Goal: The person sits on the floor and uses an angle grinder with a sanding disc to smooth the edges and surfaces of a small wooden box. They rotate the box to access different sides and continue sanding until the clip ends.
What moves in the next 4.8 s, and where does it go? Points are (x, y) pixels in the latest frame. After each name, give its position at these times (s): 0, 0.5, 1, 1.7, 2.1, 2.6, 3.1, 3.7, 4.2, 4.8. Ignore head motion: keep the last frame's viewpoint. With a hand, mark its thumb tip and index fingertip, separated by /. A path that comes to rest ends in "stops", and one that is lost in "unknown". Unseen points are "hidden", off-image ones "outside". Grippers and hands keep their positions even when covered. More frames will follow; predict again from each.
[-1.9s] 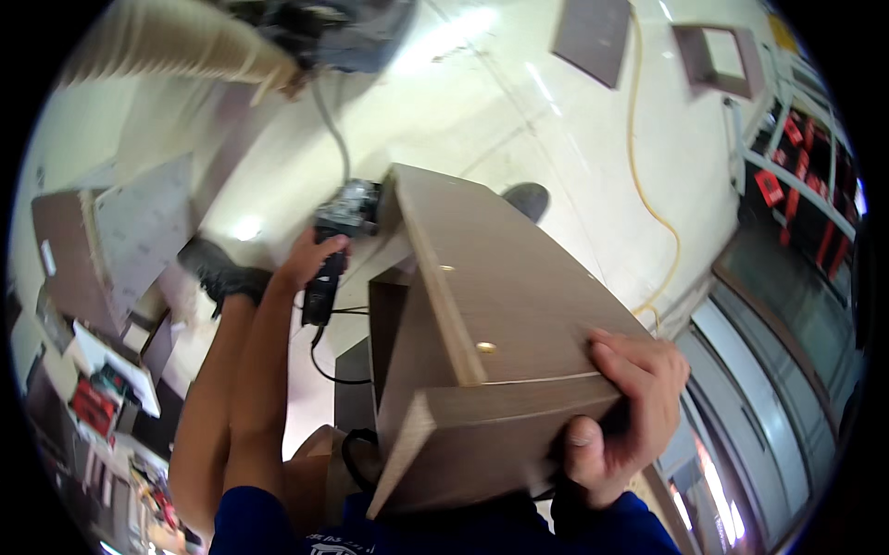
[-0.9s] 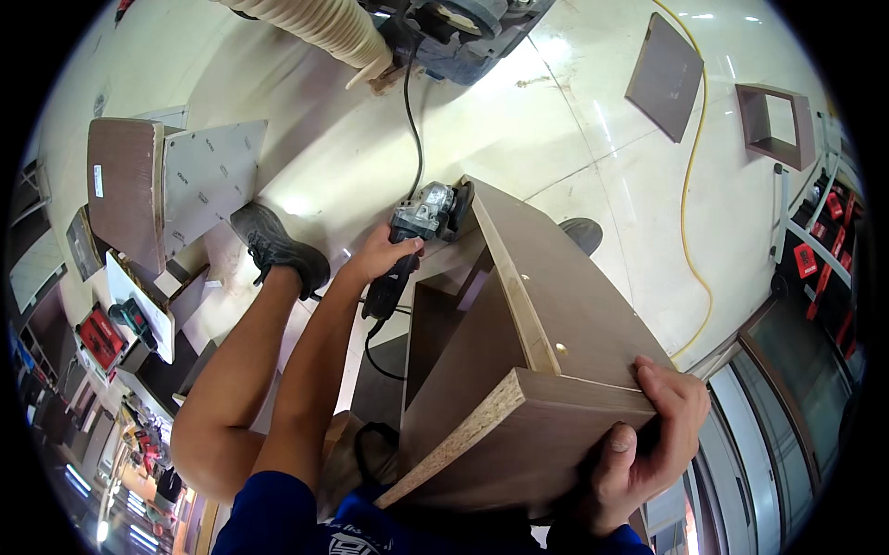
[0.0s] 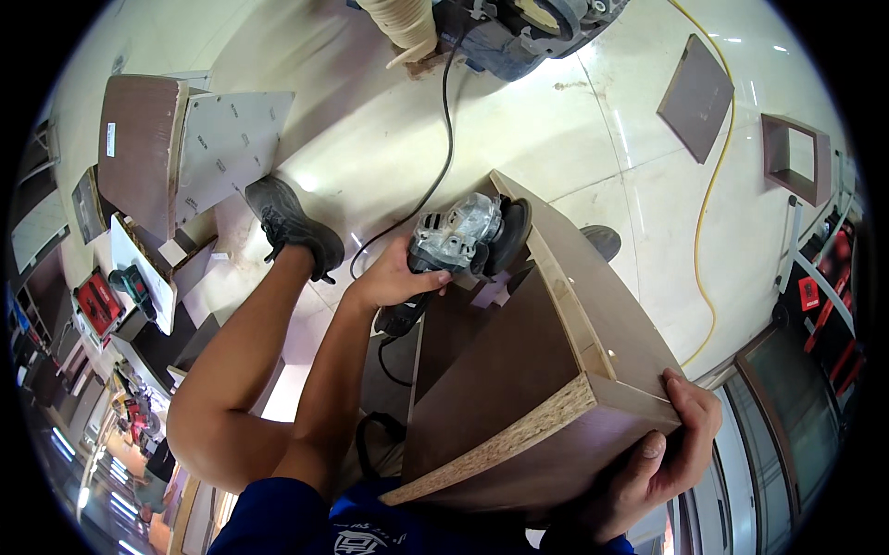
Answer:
corded angle grinder: (442, 250) (440, 268) (438, 251) (444, 250) (449, 247) (453, 247) (464, 251) (488, 260) (412, 234) (386, 243)
long brown wooden box: (528, 354) (523, 361) (516, 370) (510, 373) (512, 369) (515, 364) (515, 376) (515, 384) (622, 363) (632, 372)
left hand: (449, 277)/(450, 246) (446, 304)/(446, 274) (435, 287)/(439, 243) (440, 284)/(444, 232) (432, 288)/(445, 228) (432, 286)/(452, 233) (434, 297)/(455, 241) (437, 319)/(470, 253) (390, 295)/(411, 220) (368, 307)/(376, 224)
right hand: (651, 434)/(670, 389) (651, 427)/(672, 383) (648, 426)/(671, 379) (663, 426)/(677, 372) (661, 429)/(675, 375) (660, 431)/(674, 379) (659, 431)/(673, 381) (667, 436)/(672, 387) (620, 449)/(662, 407) (626, 451)/(652, 435)

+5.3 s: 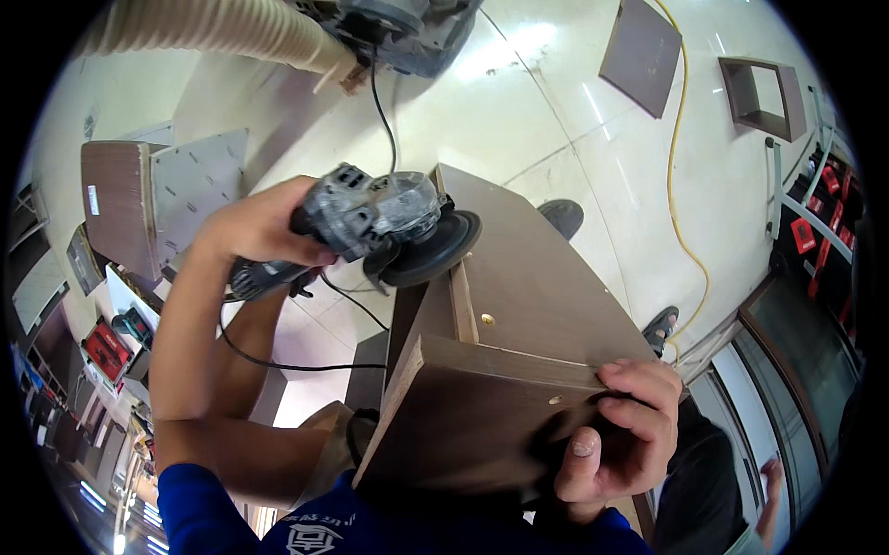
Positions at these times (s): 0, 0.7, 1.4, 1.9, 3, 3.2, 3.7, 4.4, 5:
corded angle grinder: (347, 226) (344, 219) (356, 189) (350, 198) (170, 364) (159, 370) (143, 333) (140, 365) (169, 348)
long brown wooden box: (500, 333) (489, 319) (505, 322) (511, 322) (504, 374) (501, 338) (480, 343) (533, 199) (541, 211)
left hand: (326, 268)/(348, 219) (323, 253)/(344, 208) (352, 205)/(354, 199) (340, 221)/(345, 209) (195, 405)/(185, 352) (185, 405)/(173, 366) (164, 357)/(156, 331) (165, 390)/(153, 360) (198, 374)/(166, 327)
right hand: (571, 432)/(608, 411) (566, 428)/(610, 414) (560, 429)/(604, 417) (557, 430)/(604, 419) (628, 289)/(597, 288) (578, 253)/(552, 250) (568, 239)/(547, 229) (606, 227)/(606, 202) (612, 221)/(601, 227)

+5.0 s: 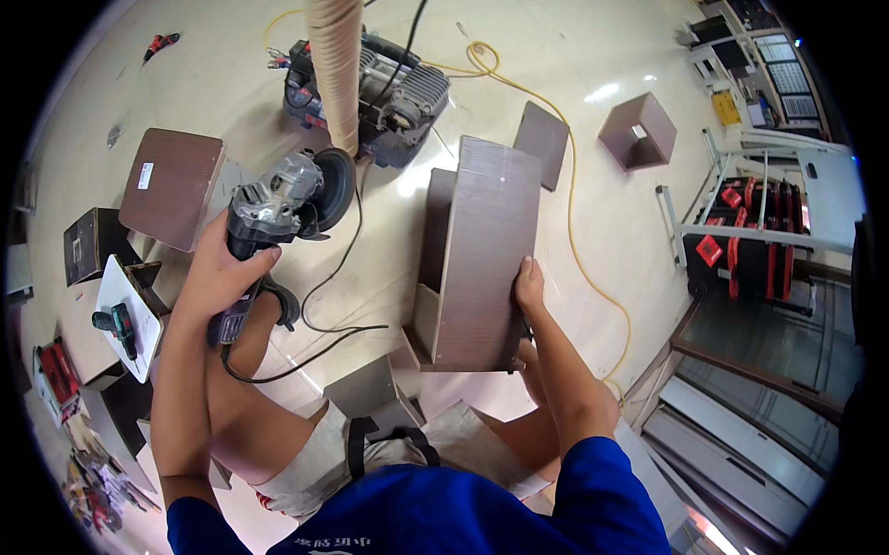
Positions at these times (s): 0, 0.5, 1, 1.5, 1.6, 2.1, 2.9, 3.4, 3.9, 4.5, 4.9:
corded angle grinder: (260, 229) (364, 274) (377, 289) (391, 275) (388, 258) (391, 256) (389, 222) (386, 271) (396, 209) (384, 277) (398, 195)
long brown wooden box: (476, 257) (462, 286) (463, 287) (463, 286) (464, 286) (463, 286) (460, 282) stops
left hand: (273, 252)/(264, 217) (378, 284)/(365, 267) (394, 303)/(380, 294) (407, 282)/(392, 275) (404, 262)/(387, 257) (406, 261)/(391, 258) (405, 228)/(386, 225) (402, 279)/(386, 268) (411, 217)/(391, 213) (400, 284)/(382, 276) (414, 203)/(396, 202)
right hand: (526, 254)/(520, 265) (508, 274)/(526, 263) (500, 275)/(520, 260) stops

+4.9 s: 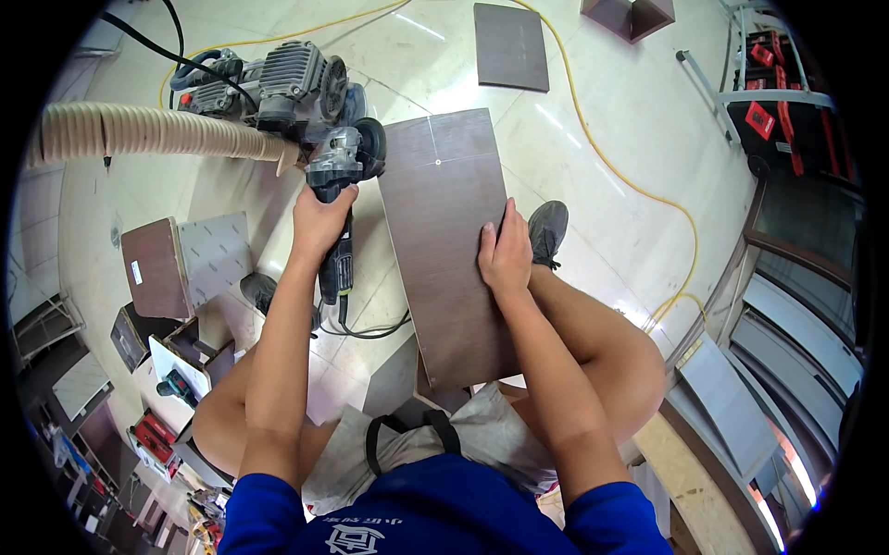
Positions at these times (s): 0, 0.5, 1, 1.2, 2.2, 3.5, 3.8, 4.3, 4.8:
corded angle grinder: (335, 186) (364, 318) (361, 277) (372, 281) (360, 204) (365, 239) (352, 199) (361, 219) (382, 312)
left hand: (352, 187)/(340, 192) (381, 326)/(364, 313) (375, 282)/(365, 270) (385, 287)/(377, 271) (370, 198)/(374, 206) (377, 239)/(377, 241) (364, 194)/(364, 201) (373, 212)/(373, 218) (394, 311)/(395, 314)
right hand: (487, 227)/(513, 201) (490, 225)/(514, 200) (509, 223)/(524, 194) (511, 223)/(522, 193) (509, 228)/(522, 196) (507, 227)/(521, 195) (505, 228)/(518, 196) (508, 227)/(518, 195) (502, 222)/(516, 192)

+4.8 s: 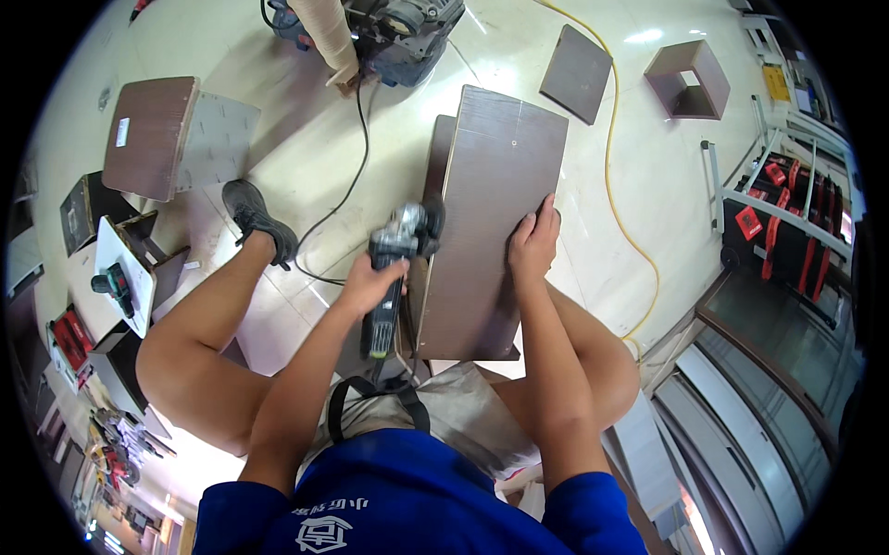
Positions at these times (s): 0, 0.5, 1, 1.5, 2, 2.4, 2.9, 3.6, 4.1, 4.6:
corded angle grinder: (392, 261) (294, 238) (138, 164) (97, 192) (74, 228) (99, 207) (138, 130) (137, 201) (179, 268) (247, 318)
long brown wooden box: (486, 226) (493, 235) (478, 242) (466, 220) (468, 240) (596, 128) (587, 165) (456, 277) (443, 231) (473, 188)
left hand: (408, 263)/(403, 267) (311, 236)/(310, 238) (148, 168)/(149, 155) (102, 186)/(105, 173) (79, 216)/(81, 209) (108, 207)/(110, 203) (149, 143)/(143, 134) (139, 204)/(143, 194) (175, 259)/(190, 249) (251, 318)/(258, 306)
right hand: (532, 217)/(553, 196) (515, 276)/(518, 278) (487, 345)/(524, 317) (471, 329)/(499, 309) (612, 231)/(614, 245) (723, 169)/(704, 185) (640, 271)/(614, 257) (379, 444)/(385, 417) (359, 321)/(396, 254) (460, 311)/(503, 248)

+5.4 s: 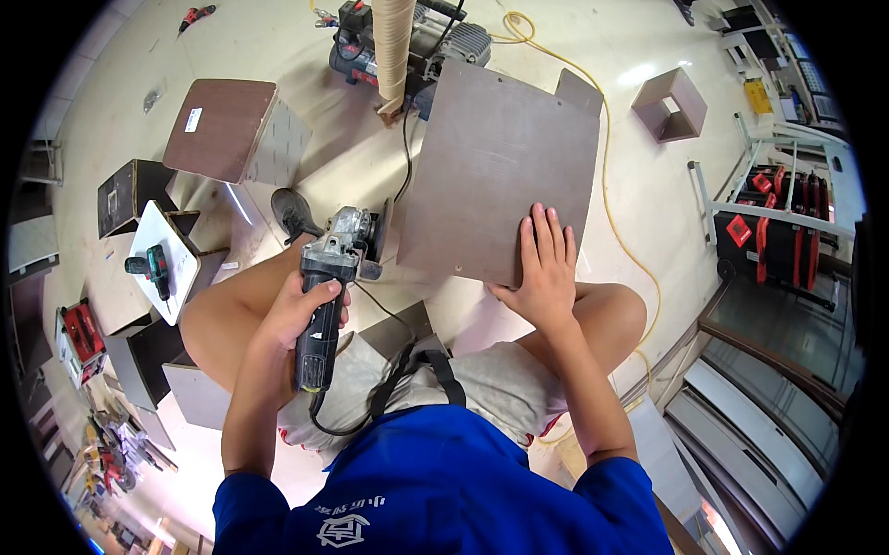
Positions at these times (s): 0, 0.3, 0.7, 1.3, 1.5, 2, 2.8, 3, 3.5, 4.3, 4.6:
corded angle grinder: (329, 280) (324, 312) (330, 325) (338, 265) (340, 214) (322, 260) (319, 212) (325, 179) (328, 151) (330, 157) (302, 227)
long brown wooden box: (500, 173) (497, 173) (497, 172) (498, 182) (504, 182) (508, 184) (515, 182) (519, 180) (521, 178) (515, 179) (496, 184)
left hand: (338, 284)/(339, 279) (330, 313)/(332, 310) (337, 332)/(341, 327) (342, 249)/(346, 260) (348, 188)/(352, 216) (325, 236)/(333, 262) (325, 186)/(331, 200) (335, 155)/(339, 171) (345, 122)/(347, 140) (338, 138)/(338, 157) (308, 205)/(317, 228)
right hand: (498, 282)/(529, 218) (494, 278)/(526, 215) (492, 275)/(523, 214) (490, 285)/(519, 220) (487, 282)/(517, 218) (481, 275)/(513, 214) (478, 277)/(508, 214) (478, 278)/(508, 217) (478, 274)/(509, 216) (479, 279)/(508, 218) (482, 272)/(521, 209)

